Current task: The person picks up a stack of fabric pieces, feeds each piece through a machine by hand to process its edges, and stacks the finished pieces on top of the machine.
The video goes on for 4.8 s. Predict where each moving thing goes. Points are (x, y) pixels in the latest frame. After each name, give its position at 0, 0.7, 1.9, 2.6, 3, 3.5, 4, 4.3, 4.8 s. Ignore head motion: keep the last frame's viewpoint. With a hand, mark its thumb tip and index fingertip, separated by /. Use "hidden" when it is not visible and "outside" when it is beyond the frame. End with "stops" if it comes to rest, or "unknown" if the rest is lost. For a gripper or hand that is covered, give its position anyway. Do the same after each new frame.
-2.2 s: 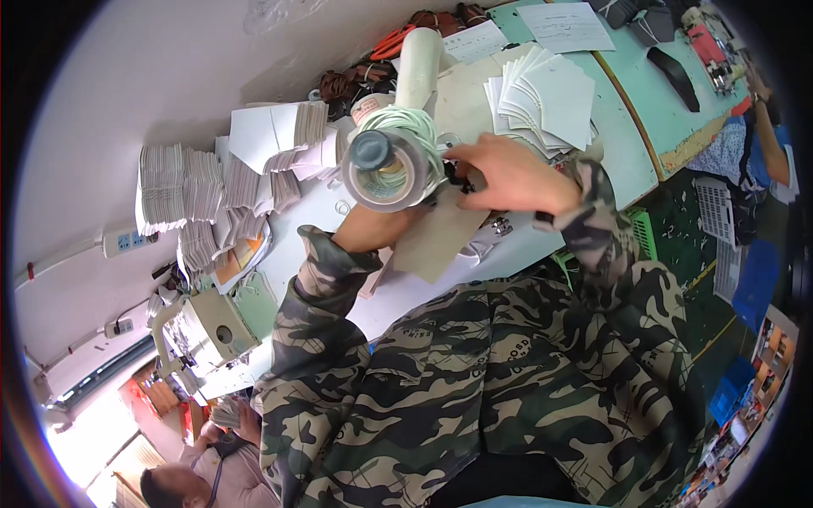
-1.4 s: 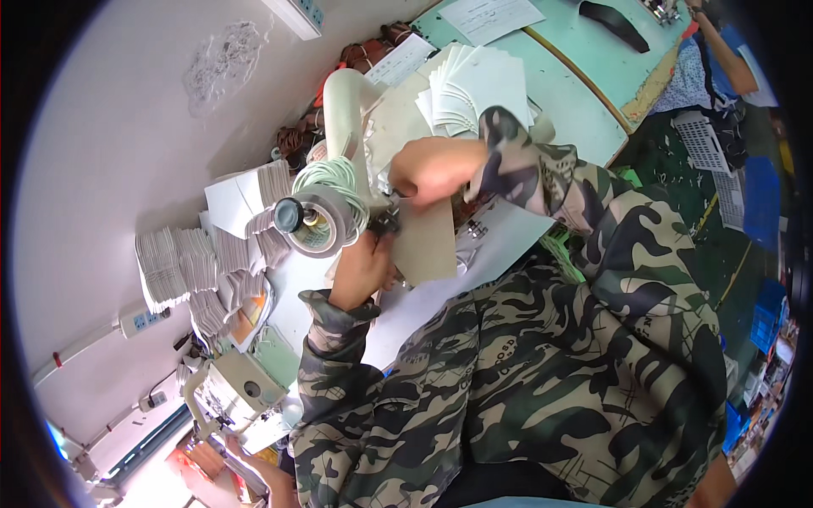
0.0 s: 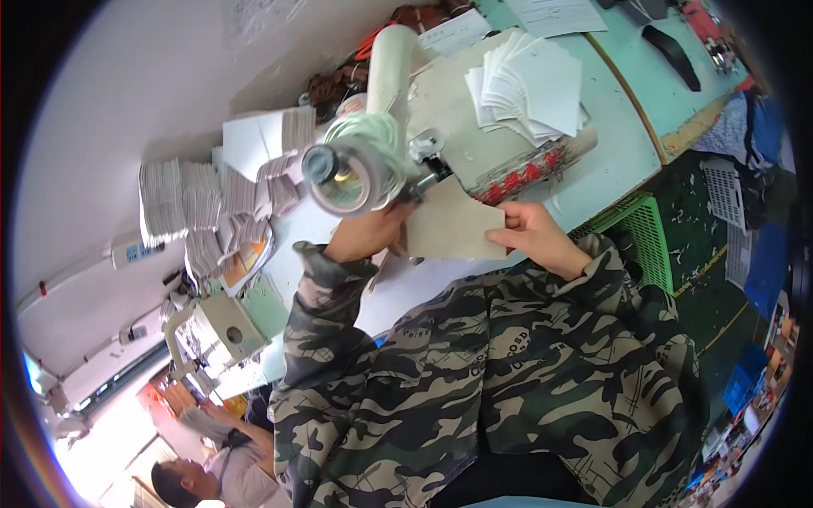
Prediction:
beige and white fabric piece: (455, 225) (525, 64) (507, 87) (507, 87) hidden hidden hidden hidden hidden
beige and white fabric piece: hidden (349, 262) (385, 255) (408, 255) (523, 69) (522, 85) stops
beige and white fabric piece: hidden hidden hidden hidden (353, 269) (342, 275) (371, 262) (455, 207) (417, 246)
left hand: (406, 212)/(403, 221) (335, 271)/(325, 257) (358, 230)/(362, 209) (369, 233)/(368, 238) (344, 256)/(327, 248) (335, 273)/(330, 266) (371, 227)/(376, 221) (386, 228)/(393, 226) (382, 215)/(379, 206)
right hand: (490, 234)/(482, 230) (518, 127)/(530, 71) (432, 219)/(422, 190) (424, 248)/(431, 246) (555, 106)/(549, 81) (434, 280)/(431, 258) (432, 227)/(436, 207) (440, 178)/(434, 158) (444, 245)/(445, 242)

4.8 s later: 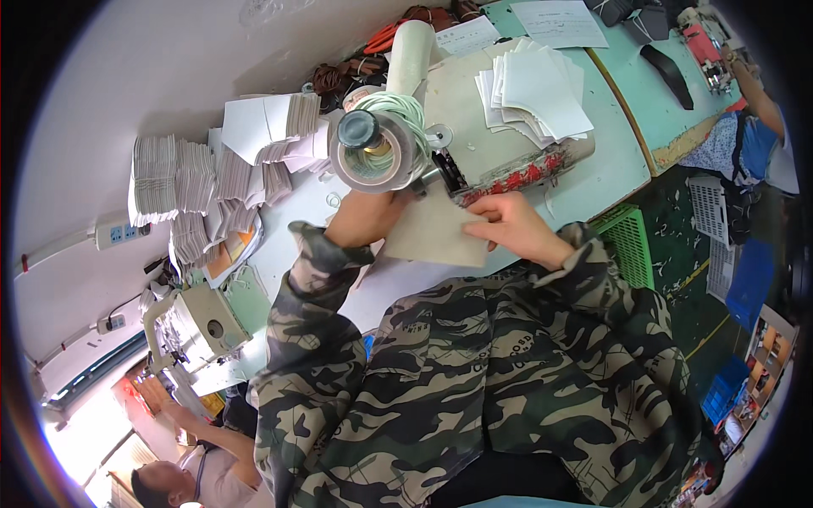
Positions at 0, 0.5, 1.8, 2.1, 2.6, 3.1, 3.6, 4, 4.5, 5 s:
beige and white fabric piece: (436, 229) (549, 85) (549, 85) (549, 85) hidden hidden hidden hidden hidden hidden
beige and white fabric piece: hidden (357, 261) (458, 231) (421, 246) (556, 70) (550, 89) stops
beige and white fabric piece: hidden hidden hidden hidden (361, 251) (356, 259) (383, 295) (406, 232) (435, 246) (508, 158)
left hand: (405, 195)/(400, 188) (350, 269)/(338, 262) (414, 226)/(425, 235) (393, 214)/(389, 229) (352, 254)/(339, 243) (346, 262)/(339, 252) (374, 277)/(372, 274) (400, 201)/(402, 177) (402, 230)/(407, 244) (355, 211)/(344, 202)
right hand: (466, 227)/(465, 226) (510, 192)/(510, 164) (466, 195)/(463, 187) (441, 232)/(446, 229) (577, 120)/(577, 100) (460, 251)/(456, 234) (445, 253)/(440, 236) (455, 196)/(451, 169) (459, 224)/(460, 218) (550, 170)/(544, 147)

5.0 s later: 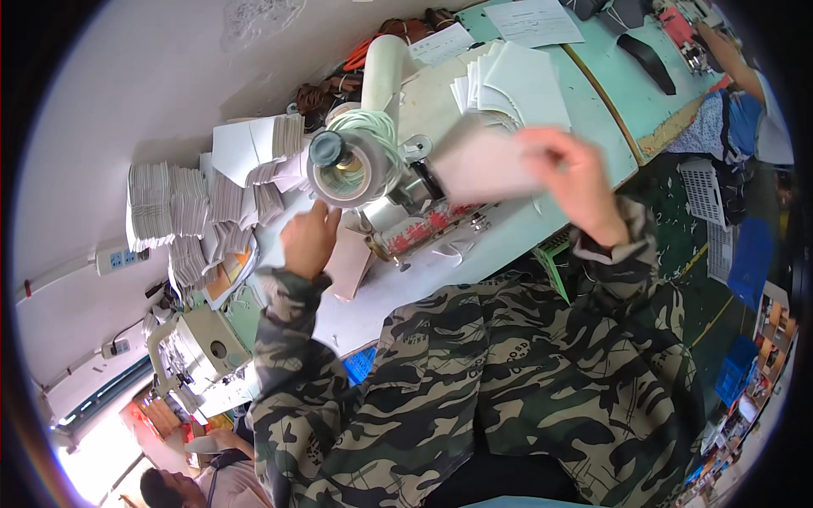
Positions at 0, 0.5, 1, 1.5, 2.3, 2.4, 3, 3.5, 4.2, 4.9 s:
beige and white fabric piece: (486, 163) (528, 94) (528, 94) (528, 94) (528, 94) (528, 94) hidden hidden hidden hidden
beige and white fabric piece: (348, 263) (348, 260) (340, 270) (385, 244) (412, 244) (442, 226) (540, 84) (540, 84) (540, 84) hidden
beige and white fabric piece: hidden hidden hidden hidden hidden hidden (360, 262) (380, 260) (410, 256) (526, 92)
left hand: (343, 221)/(333, 213) (342, 265)/(332, 252) (334, 271)/(331, 266) (384, 215)/(383, 215) (388, 216)/(385, 223) (394, 201)/(391, 208) (350, 259)/(341, 254) (372, 231)/(372, 238) (378, 238)/(380, 252) (358, 277)/(343, 263)
right hand: (528, 171)/(521, 149) (446, 244)/(445, 225) (446, 182)/(452, 175) (447, 217)/(446, 194) (438, 242)/(444, 236) (468, 234)/(465, 227) (458, 247)/(457, 224) (432, 256)/(439, 246) (431, 239)/(436, 233) (529, 158)/(528, 133)

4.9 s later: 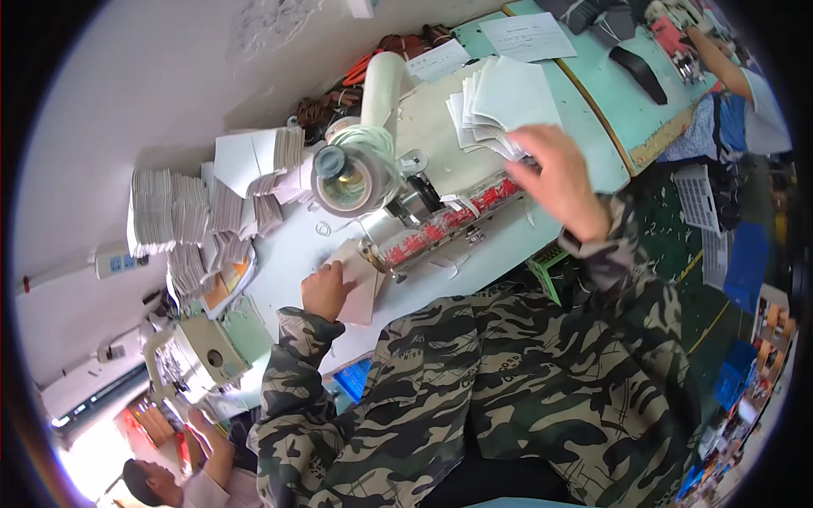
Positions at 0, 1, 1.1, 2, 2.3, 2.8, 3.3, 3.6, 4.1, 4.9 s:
beige and white fabric piece: (356, 282) (376, 270) (379, 260) (403, 253) (438, 225) (528, 95) stops
beige and white fabric piece: hidden hidden hidden hidden hidden (357, 274) (364, 292) (389, 261) (404, 239) (439, 219)
left hand: (355, 280)/(339, 267) (368, 246)/(368, 251) (369, 230)/(370, 232) (365, 233)/(364, 244) (383, 208)/(381, 209) (351, 278)/(341, 268) (356, 292)/(349, 286) (377, 240)/(377, 244) (394, 207)/(400, 181) (400, 199)/(400, 211)
right hand: (518, 158)/(516, 134) (417, 254)/(419, 245) (431, 250)/(431, 237) (425, 247)/(430, 247) (459, 229)/(453, 223) (467, 219)/(468, 196) (439, 277)/(437, 259) (417, 249)/(421, 252) (434, 196)/(421, 166) (453, 182)/(432, 155)

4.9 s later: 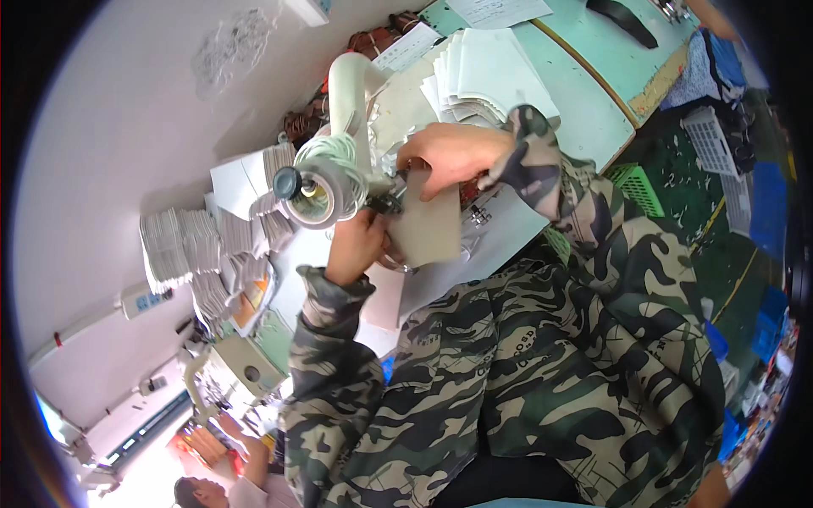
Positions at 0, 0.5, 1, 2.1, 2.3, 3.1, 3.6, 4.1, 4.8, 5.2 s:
stack of white and beige fabric pieces: (480, 79) (480, 79) (480, 79) (555, 61) (593, 57) (632, 75) (638, 82) (688, 104) (506, 142) (612, 121)
beige and white fabric piece: (426, 225) (415, 262) (428, 231) (585, 59) (643, 65) hidden hidden hidden hidden hidden
left hand: (386, 210)/(389, 220) (377, 256)/(386, 269) (371, 224)/(368, 237) (606, 98)/(553, 51) (644, 128)/(586, 58) (731, 130)/(689, 74) (693, 110)/(670, 94) (735, 158)/(715, 117) (587, 190)/(575, 97) (412, 314)/(349, 292)
right hand: (431, 188)/(409, 161) (434, 239)/(436, 231) (452, 238)/(446, 224) (598, 57)/(575, 52) (664, 73)/(637, 51) (742, 151)/(719, 100) (753, 152)/(733, 135) unknown

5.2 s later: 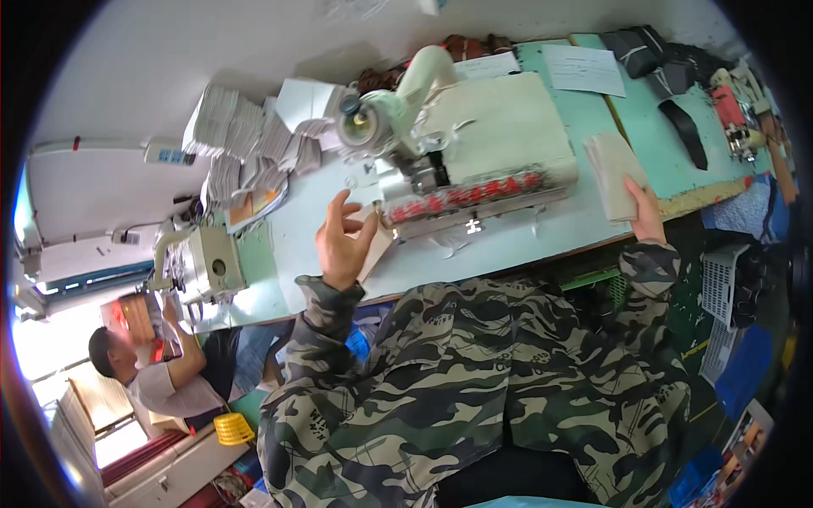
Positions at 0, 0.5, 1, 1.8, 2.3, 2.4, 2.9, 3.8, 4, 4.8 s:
stack of white and beige fabric pieces: (615, 175) (591, 189) stops
beige and white fabric piece: (373, 245) (373, 245) (351, 247) (375, 221) (406, 205) (393, 214) (411, 184) (479, 107) stops
beige and white fabric piece: hidden hidden hidden (330, 222) (330, 222) (330, 222) (330, 222) (360, 202) (363, 192) (404, 184)
left hand: (388, 229)/(352, 192) (350, 265)/(335, 218) (344, 258)/(329, 218) (364, 183)/(365, 188) (369, 185)/(374, 193) (367, 189)/(369, 198) (379, 163)/(387, 157) (366, 180)/(367, 183) (374, 171)/(374, 176) (376, 175)/(378, 182)
right hand: (620, 175)/(612, 169) (550, 229)/(556, 221) (379, 283)/(380, 271) (397, 195)/(404, 187) (403, 179)/(406, 176) (397, 189)/(403, 189) (418, 157)/(415, 139) (407, 177)/(411, 167) (412, 170)/(412, 151) (417, 178)/(421, 171)

